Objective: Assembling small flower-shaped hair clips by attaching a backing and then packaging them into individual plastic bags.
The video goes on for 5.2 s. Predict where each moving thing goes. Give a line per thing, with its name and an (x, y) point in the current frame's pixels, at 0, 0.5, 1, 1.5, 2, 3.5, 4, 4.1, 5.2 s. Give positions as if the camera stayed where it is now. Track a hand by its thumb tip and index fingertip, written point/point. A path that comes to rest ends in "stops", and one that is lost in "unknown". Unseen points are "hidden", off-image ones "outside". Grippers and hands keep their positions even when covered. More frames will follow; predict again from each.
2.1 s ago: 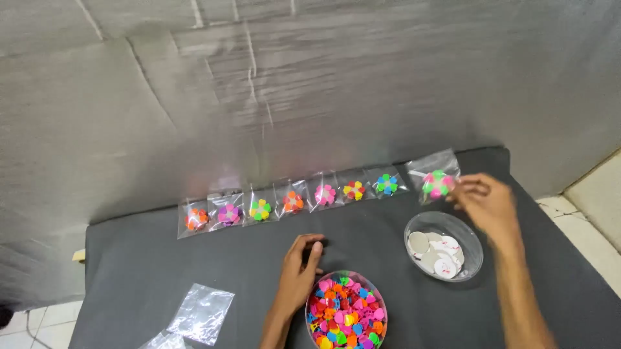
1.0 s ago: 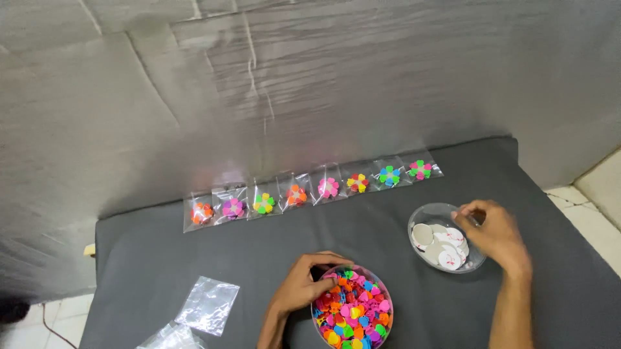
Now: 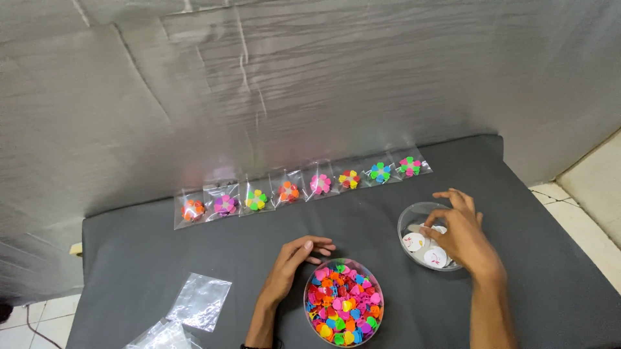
round cardboard backing: hidden (417, 223) (329, 258) (310, 235) (314, 232) (327, 246) (327, 246) (327, 246) (308, 230)
small orange clip: hidden hidden hidden hidden (336, 268) (340, 241) (337, 243) (336, 244) (307, 222)
left hand: (311, 242)/(333, 244) (314, 241)/(333, 244) (326, 255)/(334, 247) (309, 233)/(312, 234) (314, 236)/(314, 230) (323, 245)/(331, 241) (325, 245)/(332, 240) (324, 243)/(332, 240) (305, 234)/(302, 226)
right hand: (420, 233)/(425, 235) (426, 229)/(418, 229) (337, 259)/(353, 269) (335, 282)/(338, 278) (338, 264)/(334, 263) (341, 247)/(338, 233) (337, 251)/(337, 236) (336, 253)/(337, 238) (334, 275)/(321, 269)

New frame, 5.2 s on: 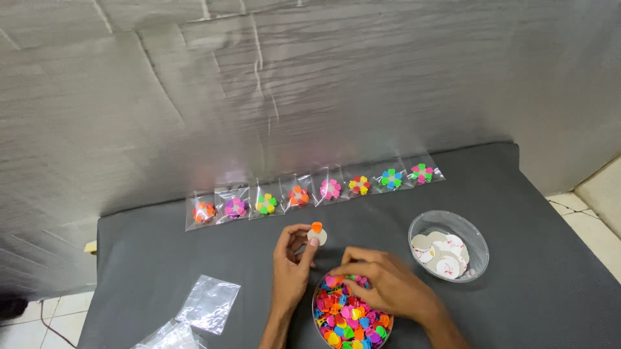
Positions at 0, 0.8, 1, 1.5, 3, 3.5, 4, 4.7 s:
round cardboard backing: (317, 236) (333, 246) (337, 250) (338, 250) (315, 236) (312, 236) (324, 240) (330, 239)
small orange clip: (316, 227) (326, 238) (330, 245) (329, 246) (304, 237) (302, 236) (314, 241) (320, 240)
small orange clip: hidden (349, 242) (350, 242) (350, 243) (316, 228) (313, 227) (324, 231) (329, 230)
small orange clip: hidden hidden hidden hidden hidden (332, 303) (347, 248) (344, 243)
left hand: (314, 239)/(311, 231) (332, 247)/(331, 235) (338, 250)/(334, 242) (337, 250)/(331, 245) (316, 239)/(312, 222) (314, 238)/(307, 221) (324, 243)/(317, 227) (329, 244)/(320, 233)
right hand: (342, 282)/(330, 275) (353, 245)/(356, 247) (351, 245)/(357, 248) (350, 250)/(349, 242) (335, 307)/(340, 306) (332, 304)/(333, 305) (351, 255)/(352, 253) (345, 250)/(343, 237)

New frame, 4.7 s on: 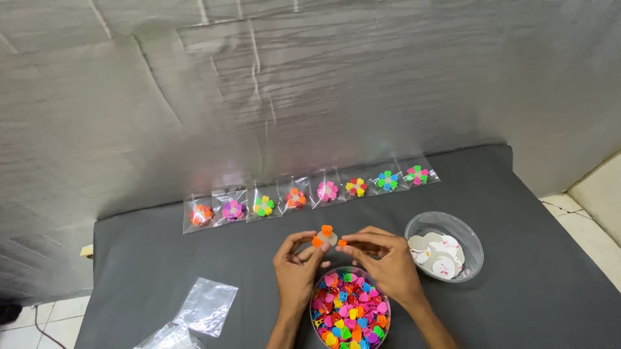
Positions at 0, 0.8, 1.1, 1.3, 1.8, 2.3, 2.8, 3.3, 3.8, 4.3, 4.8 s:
round cardboard backing: (327, 239) (331, 249) (330, 248) (325, 245) (335, 251) (331, 243) (338, 247) (339, 251) (338, 253) (334, 249) (313, 234)
small orange clip: (326, 231) (319, 253) (315, 255) (311, 250) (327, 244) (322, 239) (329, 244) (329, 249) (329, 250) (325, 246) (305, 233)
small orange clip: (342, 243) (341, 242) (343, 243) (342, 245) (342, 250) (345, 245) (348, 245) (348, 248) (347, 251) (342, 246) (320, 228)
left hand: (326, 244)/(317, 234) (339, 250)/(339, 238) (335, 249)/(336, 222) (331, 245)/(322, 215) (335, 256)/(335, 223) (334, 249)/(333, 243) (342, 257)/(343, 251) (343, 260)/(345, 255) (345, 260)/(349, 257) (340, 257)/(341, 249) (318, 240)/(314, 223)
right hand: (343, 251)/(340, 238) (345, 248)/(342, 236) (350, 246)/(343, 238) (351, 250)/(342, 239) (350, 255)/(340, 244) (350, 250)/(346, 241) (352, 250)/(353, 242) (349, 251)/(349, 246) (350, 253)/(349, 248) (348, 254)/(344, 245) (335, 291)/(334, 284)

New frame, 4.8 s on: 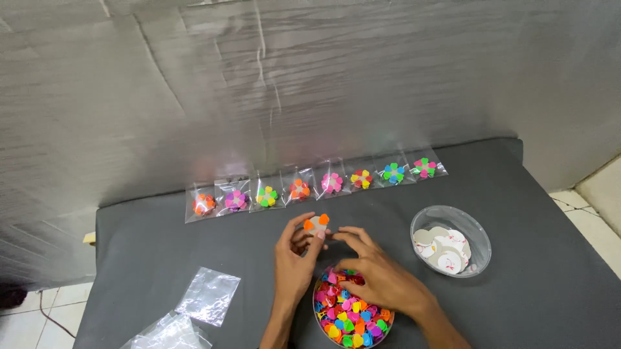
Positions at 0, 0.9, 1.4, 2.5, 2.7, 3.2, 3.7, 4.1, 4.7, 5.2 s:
round cardboard backing: (316, 226) (319, 226) (319, 228) (337, 243) (340, 246) (342, 249) (339, 237) (341, 237) (323, 232) (311, 226)
small orange clip: hidden hidden (312, 234) (330, 250) (332, 252) (334, 255) (328, 240) (330, 240) (313, 233) (302, 224)
small orange clip: (309, 225) (311, 225) (313, 220) (334, 233) (338, 237) (341, 240) (339, 229) (341, 229) (328, 224) (315, 218)
small orange clip: (324, 220) (327, 221) (327, 228) (347, 246) (350, 250) (351, 254) (349, 242) (349, 243) (329, 240) (315, 234)
small pink clip: hidden hidden hidden (352, 234) (351, 236) (349, 243) (349, 234) (351, 234) (334, 231) (320, 225)
left hand: (322, 232)/(317, 214) (324, 233)/(311, 222) (323, 231)/(326, 232) (343, 248)/(344, 251) (347, 250)/(345, 255) (349, 254)/(349, 257) (338, 240)/(338, 239) (339, 242)/(341, 239) (324, 233)/(321, 236) (307, 226)/(307, 219)
right hand: (338, 283)/(338, 277) (332, 286)/(334, 283) (337, 285)/(336, 288) (353, 240)/(348, 229) (351, 242)/(347, 229) (350, 248)/(344, 236) (346, 250)/(345, 224) (347, 250)/(349, 222) (341, 279)/(329, 271) (332, 289)/(329, 280)

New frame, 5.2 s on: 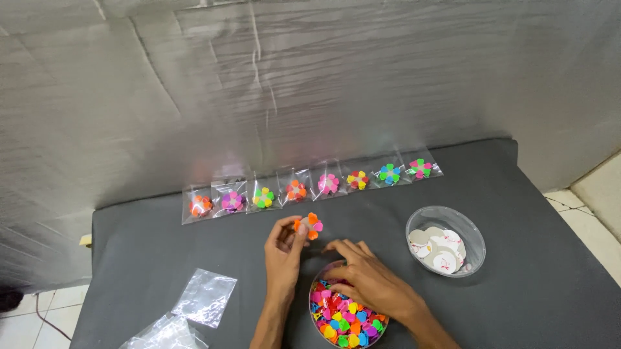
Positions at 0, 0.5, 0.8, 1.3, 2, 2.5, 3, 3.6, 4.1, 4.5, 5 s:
round cardboard backing: (308, 227) (307, 230) (309, 228) (314, 230) (320, 233) (331, 240) (335, 246) (333, 247) (333, 246) (333, 245) (317, 229)
small orange clip: (299, 225) (299, 223) (303, 222) (307, 223) (313, 225) (326, 232) (337, 237) (338, 240) (338, 239) (338, 237) (323, 222)
small orange clip: (312, 218) (314, 225) (316, 224) (322, 228) (328, 230) (339, 241) (339, 253) (334, 257) (336, 254) (337, 253) (321, 237)
small orange clip: (312, 235) (309, 239) (310, 239) (313, 240) (318, 241) (323, 242) (323, 241) (322, 241) (322, 241) (323, 240) (307, 226)
small pink clip: (317, 226) (315, 235) (317, 234) (321, 236) (327, 239) (335, 248) (330, 257) (329, 256) (329, 255) (329, 255) (309, 235)
small pink clip: hidden hidden hidden hidden hidden (348, 236) (347, 244) (343, 251) (343, 248) (343, 246) (326, 231)
left hand: (304, 226)/(304, 220) (305, 227)/(304, 212) (307, 228)/(300, 213) (311, 229)/(311, 219) (314, 229)/(315, 222) (326, 236)/(322, 222) (329, 239)/(329, 231) (330, 240)/(328, 232) (331, 239)/(331, 233) (332, 240)/(331, 231) (318, 234)/(317, 222)
right hand: (329, 289)/(325, 280) (337, 277)/(330, 274) (340, 277)/(336, 274) (343, 279)/(333, 285) (336, 282)/(333, 277) (350, 241)/(343, 230) (346, 247)/(340, 238) (339, 254)/(346, 239) (342, 250)/(355, 232) (343, 248)/(357, 230) (349, 260)/(353, 261)

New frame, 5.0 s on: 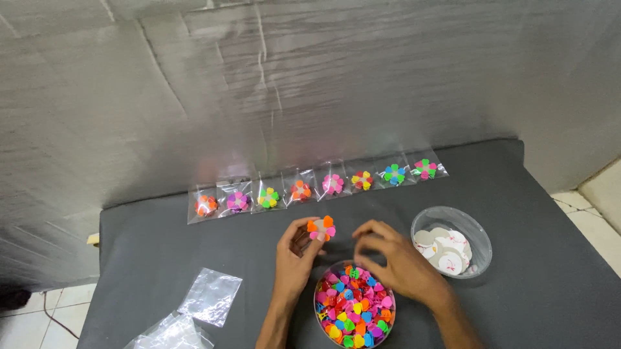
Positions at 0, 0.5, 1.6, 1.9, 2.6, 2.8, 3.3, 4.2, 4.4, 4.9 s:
round cardboard backing: (321, 229) (320, 225) (341, 238) (347, 243) (348, 243) (348, 242) (348, 242) (364, 226) (372, 219) (359, 223)
small orange clip: (328, 222) (329, 223) (351, 242) (357, 247) hidden hidden hidden (358, 233) (365, 228) (360, 233)
small orange clip: (326, 237) hidden hidden hidden hidden hidden hidden (375, 229) (383, 223) (367, 217)
small orange clip: (311, 226) (314, 217) (339, 228) (347, 234) (348, 234) (348, 233) (346, 233) (364, 218) (370, 212) (351, 220)
small pink clip: (313, 235) (311, 227) (331, 233) (338, 238) (341, 239) (339, 238) (338, 239) (374, 221) (379, 214) (357, 215)
small pink clip: (331, 231) (326, 232) (342, 247) (349, 251) (352, 253) (352, 252) (352, 252) (366, 236) (373, 230) (370, 226)
small pink clip: hidden hidden (363, 232) (359, 236) (357, 235) (358, 234) (357, 235) (356, 223) (362, 217) (352, 229)
left hand: (323, 233)/(322, 222) (320, 231)/(314, 212) (338, 241)/(337, 225) (344, 246)/(345, 229) (348, 248)/(347, 232) (347, 246)/(346, 231) (347, 247)/(345, 232) (323, 236)/(327, 225) (303, 224)/(308, 220) (266, 229)/(263, 223)
right hand: (354, 260)/(358, 261) (360, 279)/(351, 275) (357, 242)/(354, 222) (354, 243)/(351, 227) (352, 241)/(348, 234) (354, 241)/(350, 234) (353, 241)/(348, 232) (365, 230)/(367, 230) (372, 224)/(372, 217) (360, 225)/(360, 209)

